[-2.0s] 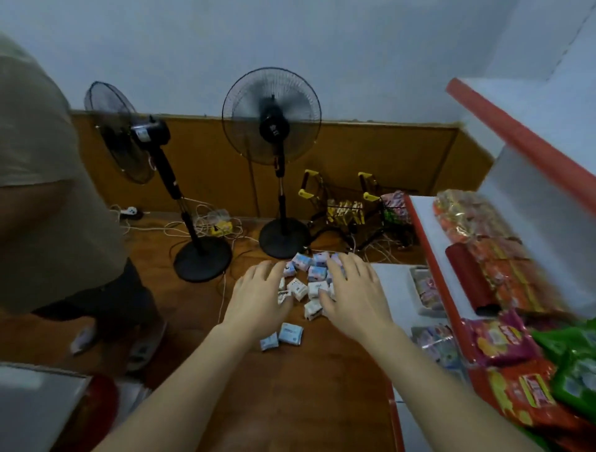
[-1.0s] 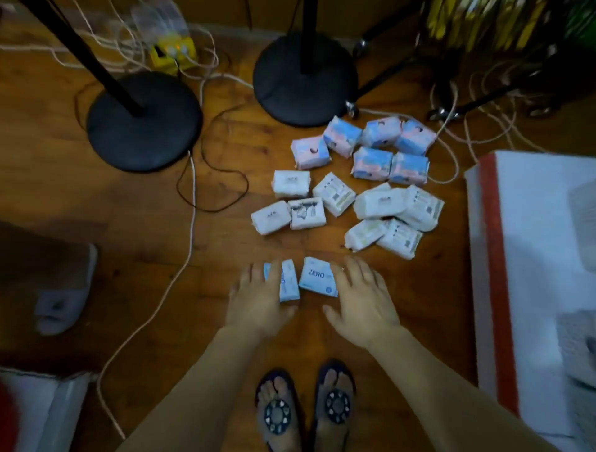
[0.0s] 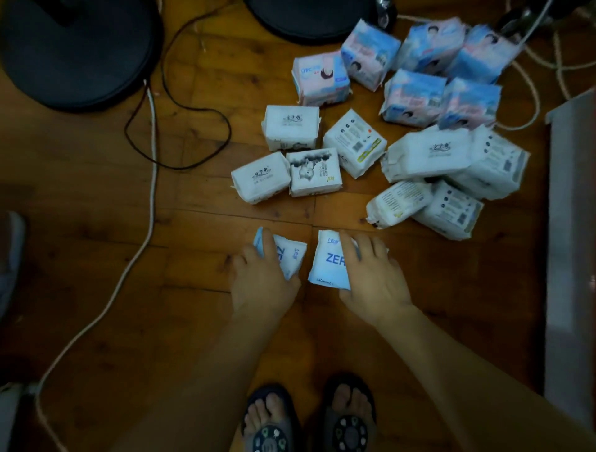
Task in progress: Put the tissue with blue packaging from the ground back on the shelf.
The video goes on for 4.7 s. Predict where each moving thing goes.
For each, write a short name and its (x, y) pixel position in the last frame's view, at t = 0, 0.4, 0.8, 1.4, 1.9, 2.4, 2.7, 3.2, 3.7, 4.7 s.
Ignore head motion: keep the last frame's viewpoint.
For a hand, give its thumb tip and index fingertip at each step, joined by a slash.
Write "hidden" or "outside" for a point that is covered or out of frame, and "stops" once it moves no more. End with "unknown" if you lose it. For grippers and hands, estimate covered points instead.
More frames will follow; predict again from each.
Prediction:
light blue ZERO tissue pack: (281, 253) (385, 211) hidden hidden hidden hidden hidden hidden hidden hidden
light blue ZERO tissue pack: (333, 260) outside hidden hidden hidden hidden hidden hidden hidden hidden
left hand: (298, 270)/(260, 225) (424, 311)/outside unknown
right hand: (344, 292)/(346, 238) outside unknown

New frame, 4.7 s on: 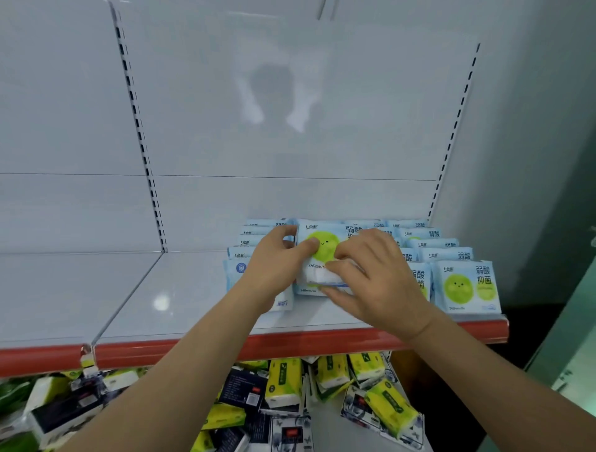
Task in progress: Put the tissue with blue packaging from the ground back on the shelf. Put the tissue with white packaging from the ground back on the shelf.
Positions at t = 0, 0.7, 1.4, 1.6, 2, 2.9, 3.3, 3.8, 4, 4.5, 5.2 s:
light blue ZERO tissue pack: (256, 284) (267, 284) (248, 274) (242, 266) (254, 278) (252, 284) (252, 287) (252, 287) (252, 287) hidden hidden
light blue ZERO tissue pack: (326, 256) (326, 287) (330, 288) (330, 288) (330, 288) (330, 288) (330, 288) (330, 288) hidden hidden hidden
left hand: (316, 238)/(304, 228) (265, 264)/(252, 241) (238, 258)/(224, 241) (231, 251)/(231, 260) (258, 264)/(254, 225) (246, 272)/(226, 257) (227, 261)/(211, 256) (60, 287)/(17, 262) outside unknown
right hand: (330, 269)/(339, 262) (323, 277)/(320, 253) (279, 279)/(267, 261) (280, 269)/(268, 262) (265, 260)/(257, 213) (262, 268)/(264, 256) (257, 256)/(264, 238) (90, 289)/(104, 239) outside unknown

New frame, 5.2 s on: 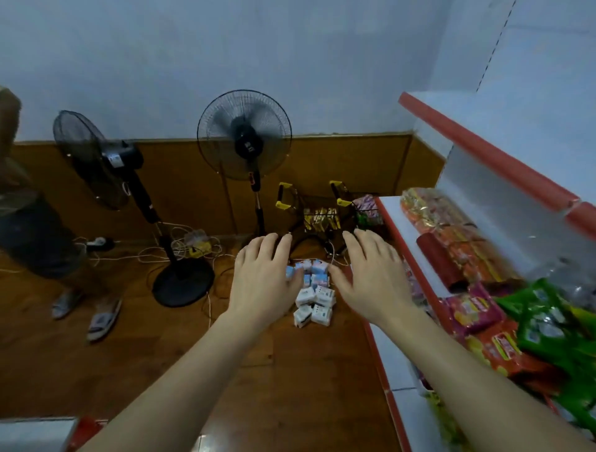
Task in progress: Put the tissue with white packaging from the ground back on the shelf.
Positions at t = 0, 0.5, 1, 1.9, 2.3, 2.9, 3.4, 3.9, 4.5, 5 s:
white tissue pack with cat print: (305, 296) (305, 296) (305, 296) (307, 295) (306, 287) (313, 208) (336, 161) (435, 140) outside hidden
white tissue pack with cat print: (325, 296) (325, 296) (325, 296) (320, 295) (320, 287) (331, 212) (360, 167) (472, 159) hidden hidden
left hand: (301, 266)/(286, 234) (293, 227)/(287, 213) (295, 240)/(290, 234) (306, 299)/(301, 286) (303, 290)/(301, 281) (312, 212)/(310, 203) (334, 164)/(340, 151) (429, 145)/(449, 128) outside unknown
right hand: (334, 262)/(349, 232) (323, 225)/(330, 211) (322, 243)/(326, 234) (319, 300)/(321, 284) (323, 295)/(322, 277) (334, 217)/(332, 198) (357, 173)/(362, 149) (460, 170)/(492, 126) unknown

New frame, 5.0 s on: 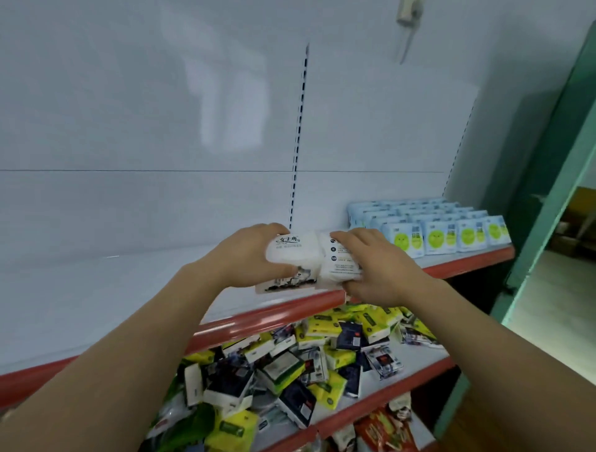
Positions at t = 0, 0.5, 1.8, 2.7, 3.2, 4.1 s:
white tissue pack with cat print: (292, 260) (297, 235) (298, 225) (285, 227) (285, 225) hidden
white tissue pack with cat print: (339, 258) (332, 231) (328, 225) (314, 223) (320, 223) hidden
left hand: (296, 268)/(288, 231) (301, 242)/(293, 220) (305, 221)/(296, 211) (284, 233)/(275, 211) (276, 215)/(257, 200) outside
right hand: (342, 280)/(333, 227) (336, 246)/(324, 213) (324, 217)/(315, 217) (314, 228)/(305, 211) (303, 205)/(297, 194) outside

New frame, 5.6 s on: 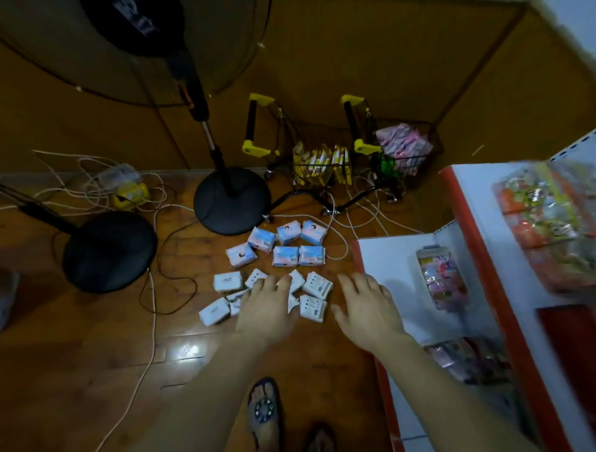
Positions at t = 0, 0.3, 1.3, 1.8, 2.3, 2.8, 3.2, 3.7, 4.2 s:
white tissue pack with cat print: (292, 303) (292, 303) (290, 305) (296, 278) (341, 189) outside hidden hidden hidden
white tissue pack with cat print: (313, 308) (313, 308) (307, 308) (319, 281) (381, 203) outside hidden hidden hidden
left hand: (298, 300)/(288, 272) (296, 305)/(287, 283) (287, 317)/(283, 296) (295, 290)/(289, 264) (337, 211)/(336, 160) outside unknown
right hand: (332, 300)/(340, 268) (320, 305)/(326, 283) (312, 319)/(311, 300) (327, 294)/(322, 267) (384, 225)/(386, 174) outside unknown

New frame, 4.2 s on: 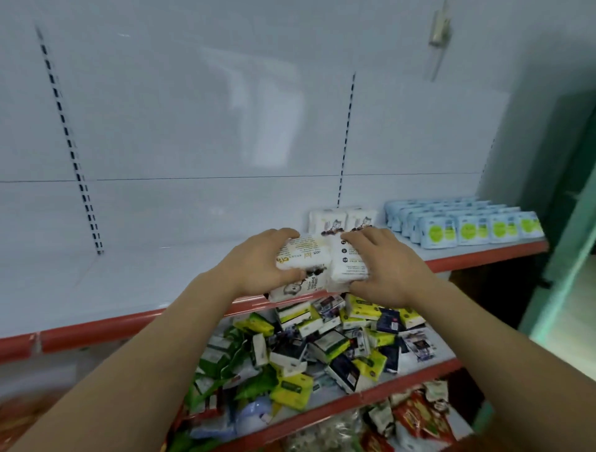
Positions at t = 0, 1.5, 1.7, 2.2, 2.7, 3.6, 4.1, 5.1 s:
white tissue pack with cat print: (302, 265) (354, 223) (351, 220) (353, 215) (349, 218) (360, 214) stops
white tissue pack with cat print: (348, 259) (375, 222) (379, 226) (379, 226) (379, 226) (375, 226) (384, 227) (370, 223)
left hand: (305, 271)/(299, 229) (344, 238)/(323, 213) (345, 241)/(330, 228) (343, 226)/(330, 199) (332, 233)/(322, 214) (367, 220)/(361, 206) (374, 229)/(367, 216) (339, 215)/(327, 200)
right hand: (347, 282)/(343, 228) (368, 218)/(356, 209) (349, 231)/(338, 219) (341, 228)/(329, 201) (345, 225)/(334, 206) (373, 234)/(365, 217) (380, 223)/(373, 215) (358, 211)/(350, 205)

